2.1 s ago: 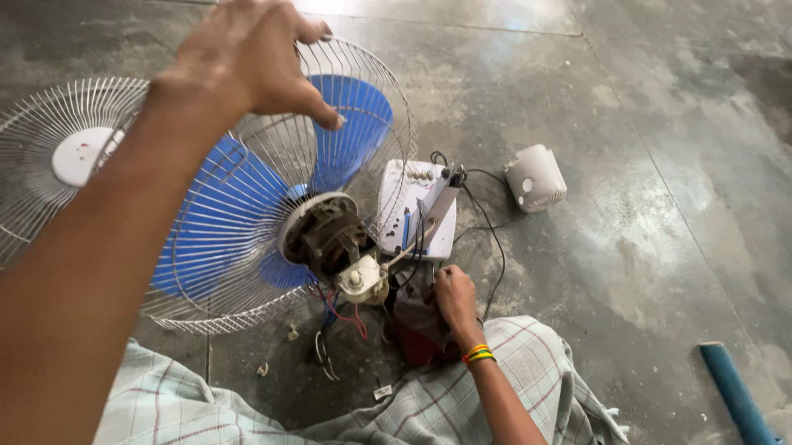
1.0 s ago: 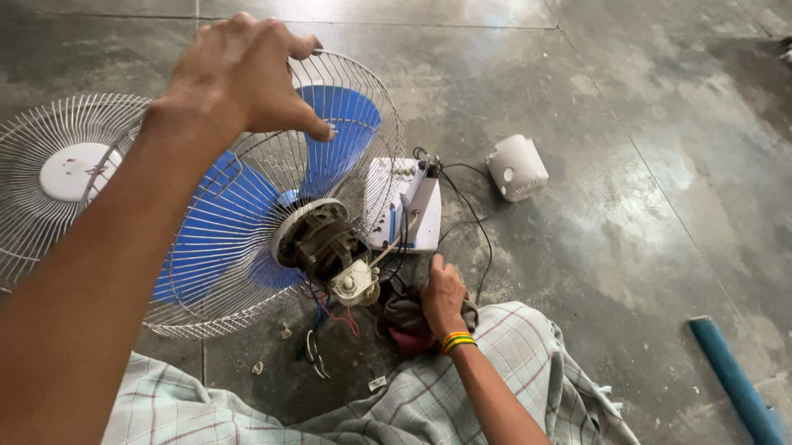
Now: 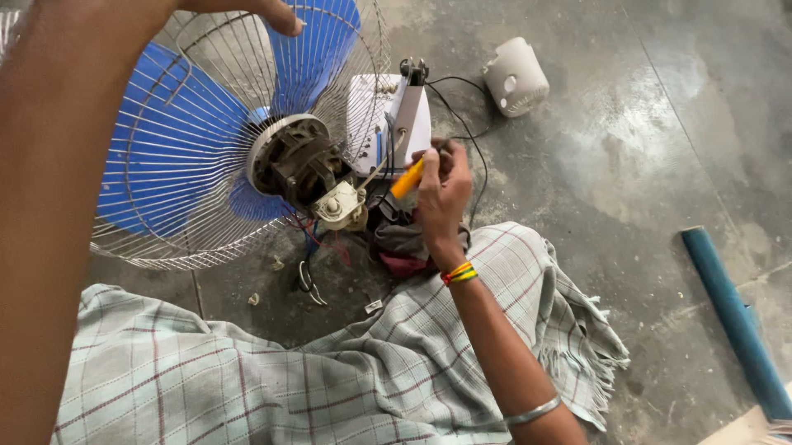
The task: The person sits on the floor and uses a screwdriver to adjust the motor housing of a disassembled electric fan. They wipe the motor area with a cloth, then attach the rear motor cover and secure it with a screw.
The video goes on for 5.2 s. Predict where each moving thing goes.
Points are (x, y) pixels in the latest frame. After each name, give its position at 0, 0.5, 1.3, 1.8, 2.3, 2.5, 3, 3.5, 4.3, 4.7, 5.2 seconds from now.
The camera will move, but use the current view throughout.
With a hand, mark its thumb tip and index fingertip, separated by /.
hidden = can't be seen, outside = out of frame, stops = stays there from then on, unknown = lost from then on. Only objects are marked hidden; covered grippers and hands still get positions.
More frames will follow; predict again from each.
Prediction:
fan head with blue blades, wire guard and motor: hidden hidden (257, 150) (276, 159) (284, 149) (288, 144) (305, 158) (327, 172) (315, 157) stops
yellow-handled screwdriver: (415, 173) (399, 207) (371, 176) (373, 181) (356, 176) (348, 201) (369, 187) (368, 154) (383, 141) (381, 136) (386, 135)
right hand: (429, 154)/(429, 145) (392, 213)/(385, 190) (349, 178)/(361, 174) (348, 183)/(360, 181) (343, 181)/(357, 183) (334, 199)/(348, 198) (354, 178)/(365, 178) (358, 180)/(371, 179) (371, 154)/(375, 139) (370, 152)/(377, 135) (363, 147)/(374, 136)

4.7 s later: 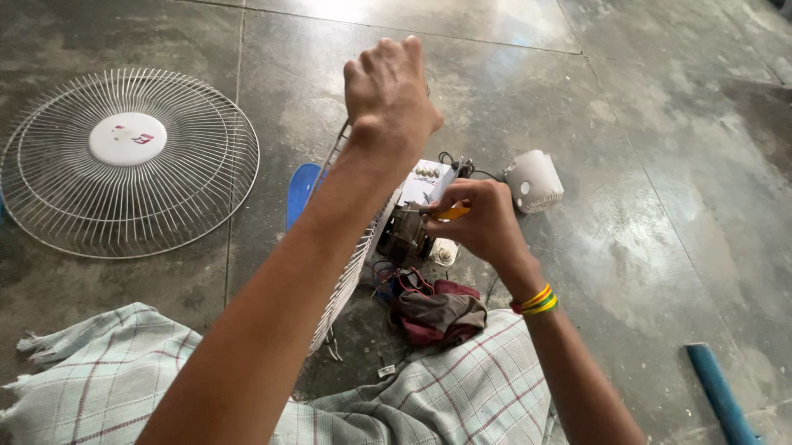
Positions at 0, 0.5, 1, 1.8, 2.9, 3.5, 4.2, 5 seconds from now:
fan head with blue blades, wire guard and motor: (377, 220) (376, 220) (360, 218) (351, 215) (344, 214) (339, 214) (334, 216) (331, 217)
yellow-handled screwdriver: (444, 214) (450, 214) (440, 213) (424, 205) (436, 205) (454, 244) (450, 249) (447, 257)
left hand: (413, 105)/(399, 71) (405, 110)/(399, 74) (389, 117)/(368, 53) (388, 116)/(359, 58) (377, 114)/(346, 58) (376, 123)/(340, 66) (376, 123)/(341, 54) (365, 124)/(331, 48)
right hand: (433, 225)/(441, 212) (429, 221)/(440, 213) (427, 218)/(435, 207) (411, 210)/(419, 203) (426, 210)/(431, 202) (439, 247)/(453, 240) (433, 254)/(437, 247) (429, 262)/(437, 254)

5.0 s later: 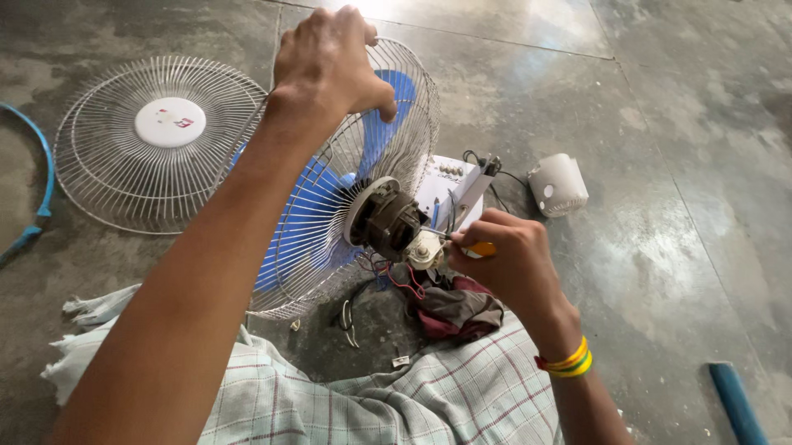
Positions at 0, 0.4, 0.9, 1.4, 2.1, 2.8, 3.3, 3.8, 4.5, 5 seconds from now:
yellow-handled screwdriver: (465, 244) (462, 243) (448, 230) (454, 241) (458, 235) (461, 230) (460, 237) (452, 248) (444, 246) (444, 246)
left hand: (392, 112)/(363, 40) (395, 114)/(364, 38) (407, 114)/(379, 65) (408, 117)/(380, 41) (403, 117)/(379, 39) (397, 114)/(373, 42) (393, 117)/(368, 39) (391, 107)/(355, 47) (388, 113)/(359, 55) (394, 112)/(363, 59)
right hand: (447, 248)/(455, 240) (444, 247)/(458, 244) (436, 235)/(448, 234) (443, 240)/(453, 236) (446, 231)/(452, 226) (449, 228)/(455, 235) (443, 231)/(453, 236) (433, 241)/(449, 244) (424, 248)/(441, 254) (424, 250)/(441, 257)

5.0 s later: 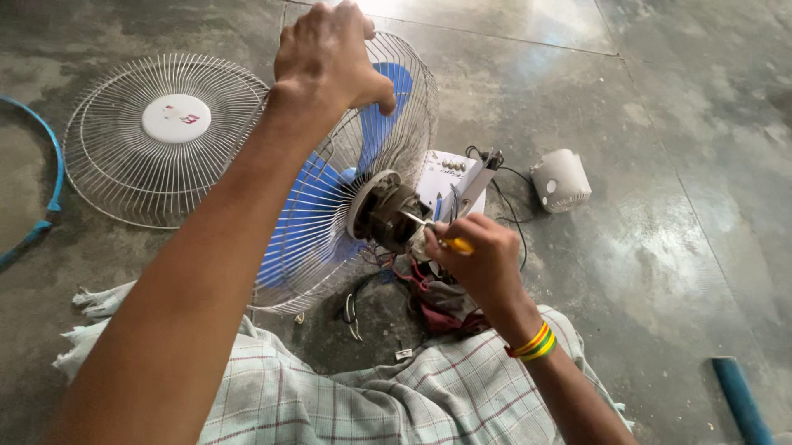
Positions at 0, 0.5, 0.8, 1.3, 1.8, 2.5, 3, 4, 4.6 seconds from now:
fan head with blue blades, wire guard and motor: (356, 195) (355, 194) (359, 193) (361, 192) (361, 192) (359, 194) (300, 208) (341, 271) (355, 264)
yellow-handled screwdriver: (443, 237) (434, 249) (427, 249) (441, 256) (433, 254) (443, 265) (424, 271) (402, 290) (380, 293)
left hand: (393, 105)/(361, 53) (388, 105)/(359, 34) (386, 103)/(356, 30) (394, 102)/(364, 32) (393, 104)/(363, 34) (382, 93)/(340, 34) (224, 122)/(181, 123) (319, 245)/(302, 222) (363, 191)/(361, 206)
right hand: (424, 241)/(441, 248) (419, 257)/(433, 257) (420, 259)/(432, 257) (425, 260)/(438, 258) (418, 255)/(432, 256) (430, 263)/(440, 256) (417, 265)/(421, 271) (392, 289)/(394, 278) (377, 285)/(377, 267)

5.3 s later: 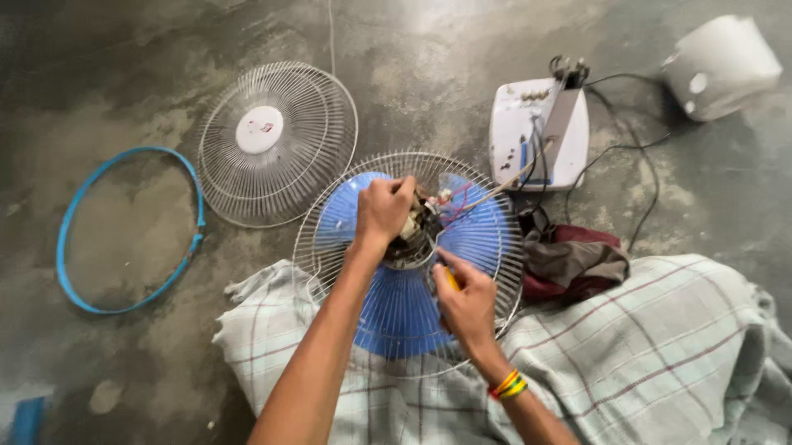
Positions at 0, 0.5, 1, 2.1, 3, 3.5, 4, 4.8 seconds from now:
fan head with blue blades, wire guard and motor: (408, 247) (407, 251) (403, 253) (400, 247) (380, 262) stops
yellow-handled screwdriver: (445, 271) (444, 276) (454, 280) (484, 264) (543, 159) (553, 172) (460, 135) (460, 135)
maroon and grey cloth: (572, 263) (572, 263) (572, 263) (572, 263) (563, 271) (367, 195) (412, 320) (434, 303)
left hand: (411, 180)/(414, 195) (400, 184)/(422, 195) (396, 191)/(417, 193) (394, 185)/(413, 187) (581, 223)/(588, 216) (332, 195)/(363, 165) (411, 298)/(411, 274) (505, 373)/(497, 336)
right hand: (438, 270)/(437, 254) (433, 279)/(435, 253) (439, 278)/(438, 252) (467, 263)/(469, 245) (526, 167)/(519, 136) (522, 148)/(523, 121) (470, 198)/(476, 166) (547, 305)/(522, 286)

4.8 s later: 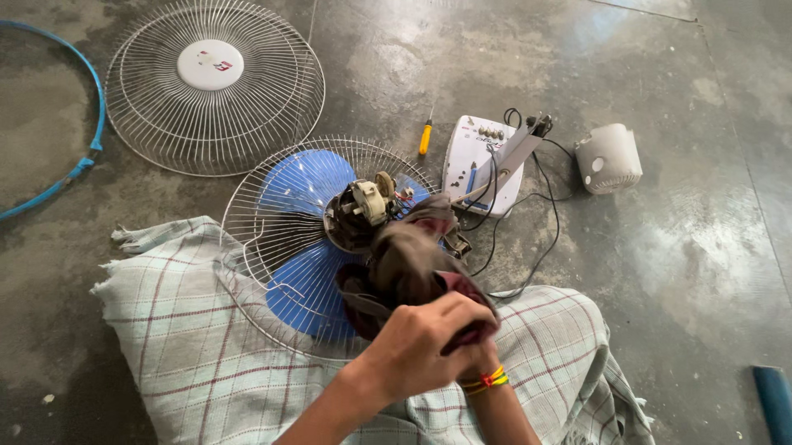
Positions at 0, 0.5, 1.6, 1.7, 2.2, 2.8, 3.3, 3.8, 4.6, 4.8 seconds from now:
fan head with blue blades, wire guard and motor: (348, 232) (348, 232) (355, 235) (360, 232) (356, 238) (356, 232) (359, 229) (378, 204) (382, 182) (382, 181)
maroon and grey cloth: (408, 282) (443, 281) (379, 290) (378, 279) (366, 281) (419, 301) (429, 306) (430, 275) (424, 279) (463, 281)
left hand: (487, 343)/(485, 313) (358, 165)/(360, 153) (379, 188)/(383, 187) (382, 189)/(381, 189) (384, 188)/(382, 191) (302, 178)/(278, 158) (269, 182)/(250, 187) (363, 113)/(326, 73) (393, 72)/(346, 23) (382, 68)/(336, 25)
right hand: (469, 304)/(449, 285) (438, 277)/(429, 256) (331, 307)/(336, 291) (326, 278)/(334, 267) (317, 269)/(331, 268) (411, 309)/(423, 286) (421, 322)/(434, 301) (405, 300)/(411, 278) (444, 285)/(445, 272) (497, 255)/(505, 235)

